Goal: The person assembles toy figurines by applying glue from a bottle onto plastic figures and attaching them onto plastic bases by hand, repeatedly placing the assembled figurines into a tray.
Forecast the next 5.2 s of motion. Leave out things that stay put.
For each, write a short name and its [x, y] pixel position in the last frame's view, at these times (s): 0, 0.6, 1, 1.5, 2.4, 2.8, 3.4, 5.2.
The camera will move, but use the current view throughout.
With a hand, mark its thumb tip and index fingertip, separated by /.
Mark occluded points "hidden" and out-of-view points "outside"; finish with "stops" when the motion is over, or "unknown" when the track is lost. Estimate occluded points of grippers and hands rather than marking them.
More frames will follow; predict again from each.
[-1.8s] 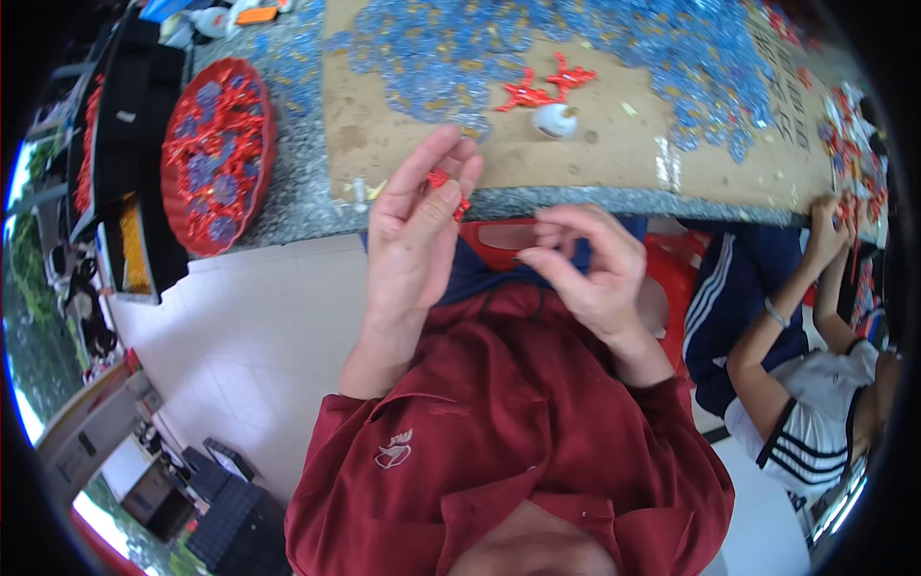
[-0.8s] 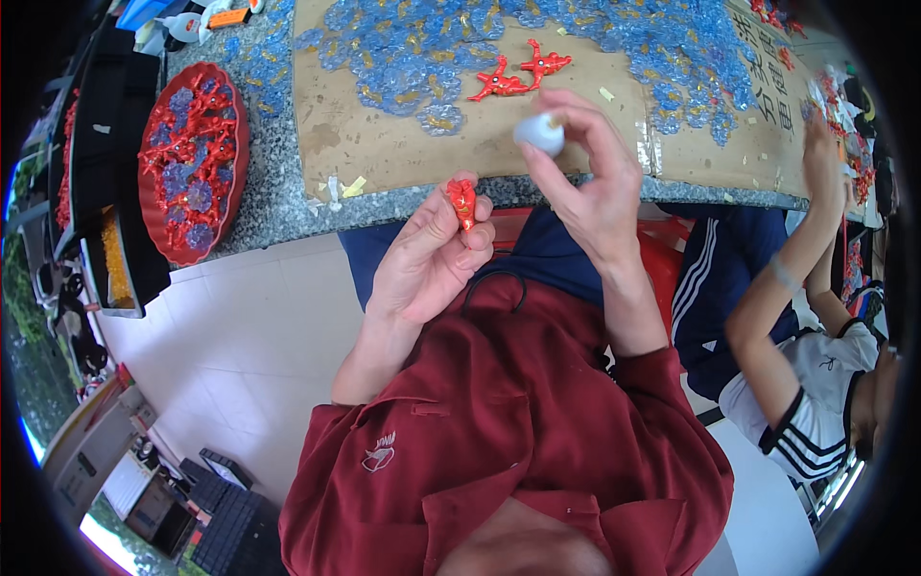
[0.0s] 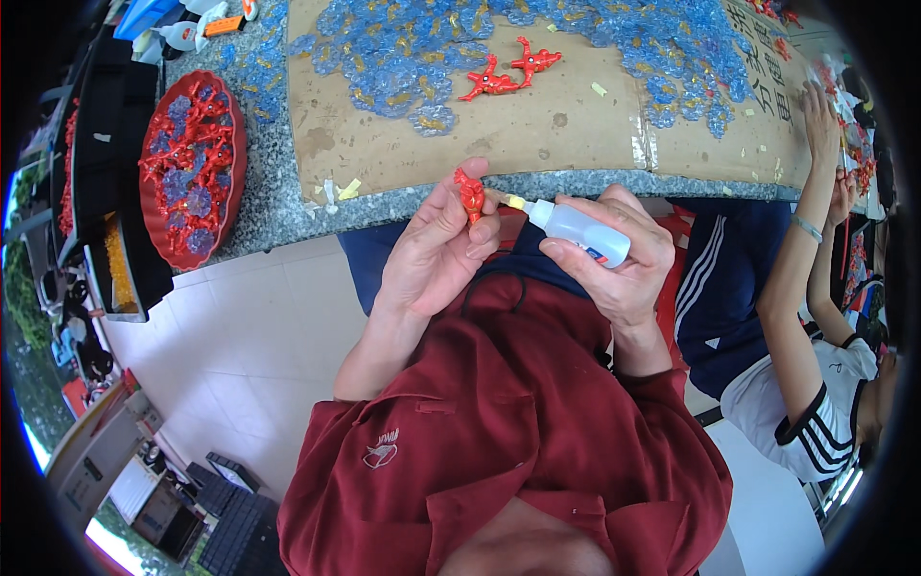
small white glue bottle: [578, 232] [596, 233] [533, 122] [524, 120] stops
red plastic figure: [469, 194] [477, 199] [465, 199] [495, 202] [514, 228] [523, 232] [524, 243] [212, 176]
translucent blue plastic base: hidden hidden hidden [660, 117] [553, 247] [549, 253] [551, 261] [238, 157]
left hand: [454, 204]/[479, 159] [460, 201]/[489, 162] [449, 208]/[471, 174] [479, 208]/[501, 178] [515, 237]/[510, 211] [524, 243]/[520, 218] [528, 259]/[521, 232] [247, 184]/[232, 173]
right hand: [545, 249]/[566, 201] [560, 248]/[580, 201] [519, 144]/[533, 107] [658, 122]/[681, 109] [561, 249]/[552, 218] [560, 254]/[550, 223] [557, 267]/[561, 234] [561, 212]/[569, 180]

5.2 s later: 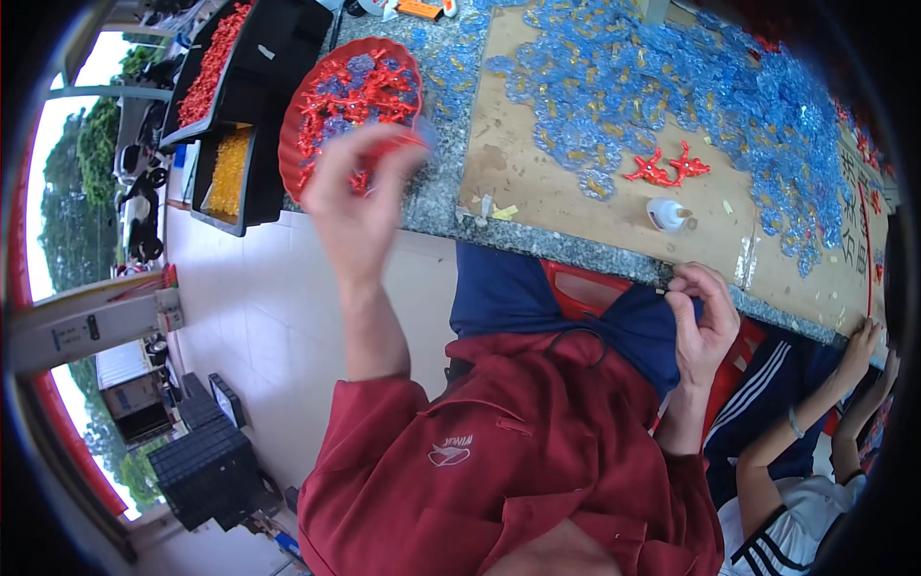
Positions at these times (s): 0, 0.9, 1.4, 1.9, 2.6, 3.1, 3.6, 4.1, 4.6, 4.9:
small white glue bottle: [668, 215] [727, 266] [713, 309] [691, 320] [687, 327] [689, 232] [671, 208] stops
red plastic figure: [651, 171] [655, 157] [624, 260] [618, 262] [624, 262] [603, 258] [610, 262] [648, 282] [646, 299] [643, 302]
translucent blue plastic base: hidden hidden hidden hidden hidden hidden hidden [712, 264] [673, 291] [669, 322]
left hand: [425, 164]/[415, 148] [648, 187]/[662, 168] [618, 265]/[627, 241] [612, 273]/[618, 241] [619, 280]/[627, 246] [605, 275]/[599, 232] [601, 276]/[610, 240] [635, 286]/[654, 263] [637, 310]/[649, 289] [638, 317]/[645, 293]
right hand: [664, 296]/[681, 272] [700, 262]/[724, 243] [679, 316]/[712, 287] [658, 325]/[689, 294] [656, 334]/[686, 306] [671, 242]/[690, 215] [769, 228]/[781, 220] [700, 274]/[726, 245] [677, 305]/[685, 269] [671, 331]/[677, 303]

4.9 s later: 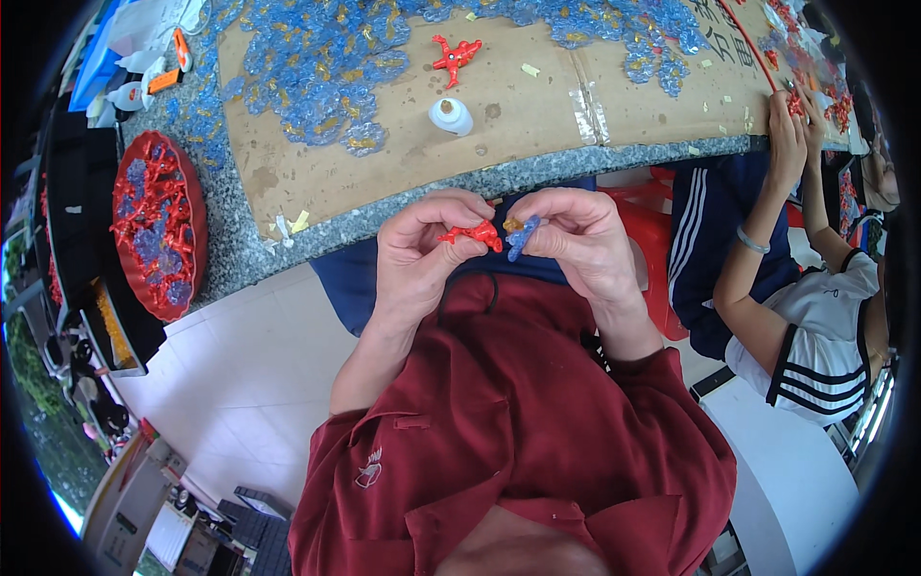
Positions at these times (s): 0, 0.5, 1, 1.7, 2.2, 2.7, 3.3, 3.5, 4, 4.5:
small white glue bottle: [450, 115] [450, 115] [450, 115] [450, 115] [450, 115] [450, 115] [450, 115] [450, 115] [561, 131] [582, 199]
red plastic figure: [475, 235] [479, 238] [474, 251] [479, 267] [491, 254] [482, 248] [136, 252] hidden hidden hidden
red plastic figure: [456, 58] [456, 58] [456, 58] [456, 58] [456, 58] [456, 58] [456, 58] [456, 58] [459, 51] [445, 181]
translucent blue plastic base: [522, 236] [518, 243] [509, 265] [506, 286] [521, 265] [518, 260] [155, 243] hidden hidden hidden
left hand: [483, 251]/[473, 222] [485, 252]/[475, 226] [485, 266]/[478, 241] [487, 281]/[483, 262] [504, 267]/[501, 248] [492, 266]/[483, 240] [143, 237]/[126, 235] [144, 245]/[119, 238] [464, 65]/[457, 35] [424, 184]/[437, 146]
right hand: [531, 244]/[521, 211] [528, 246]/[514, 220] [511, 268]/[512, 239] [507, 287]/[509, 261] [516, 277]/[517, 247] [507, 276]/[506, 244] [526, 159]/[522, 140] [485, 160]/[498, 107] [532, 142]/[549, 105] [549, 211]/[578, 161]

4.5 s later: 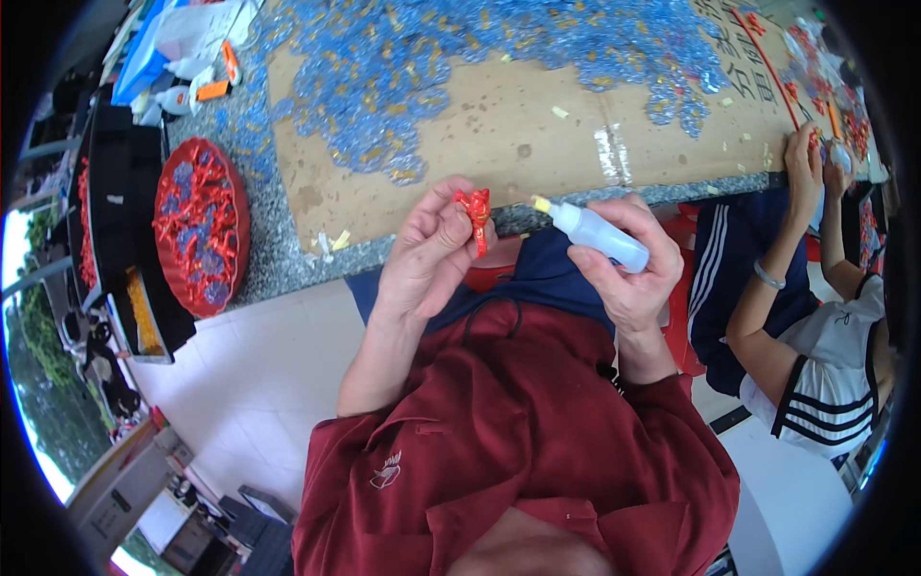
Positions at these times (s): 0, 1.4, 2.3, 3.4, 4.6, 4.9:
small white glue bottle: [597, 236] [566, 263] [462, 153] stops
red plastic figure: [476, 215] [468, 230] [437, 248] [447, 242] [454, 241] [458, 246]
translucent blue plastic base: hidden hidden hidden [551, 186] [546, 169] [544, 123]
left hand: [458, 216]/[471, 182] [446, 236]/[476, 190] [421, 251]/[436, 227] [433, 259]/[454, 214] [438, 247]/[461, 213] [442, 255]/[461, 213]
right hand: [569, 247]/[597, 201] [543, 281]/[563, 233] [598, 87]/[611, 56] [542, 204]/[552, 161] [536, 179]/[533, 143] [541, 141]/[532, 108]

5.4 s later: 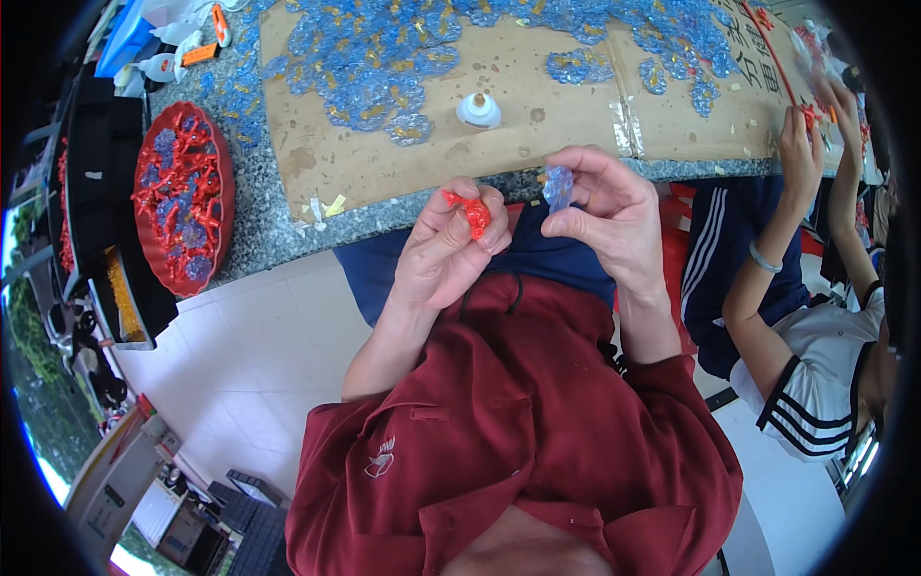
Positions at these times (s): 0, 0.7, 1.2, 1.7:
red plastic figure: [471, 212] [485, 207] [494, 226] [501, 231]
translucent blue plastic base: [557, 189] [532, 222] [533, 241] [532, 242]
left hand: [451, 219]/[470, 186] [475, 216]/[483, 187] [491, 240]/[485, 211] [501, 243]/[494, 232]
right hand: [551, 216]/[554, 152] [534, 244]/[529, 194] [534, 245]/[532, 220] [534, 251]/[530, 225]

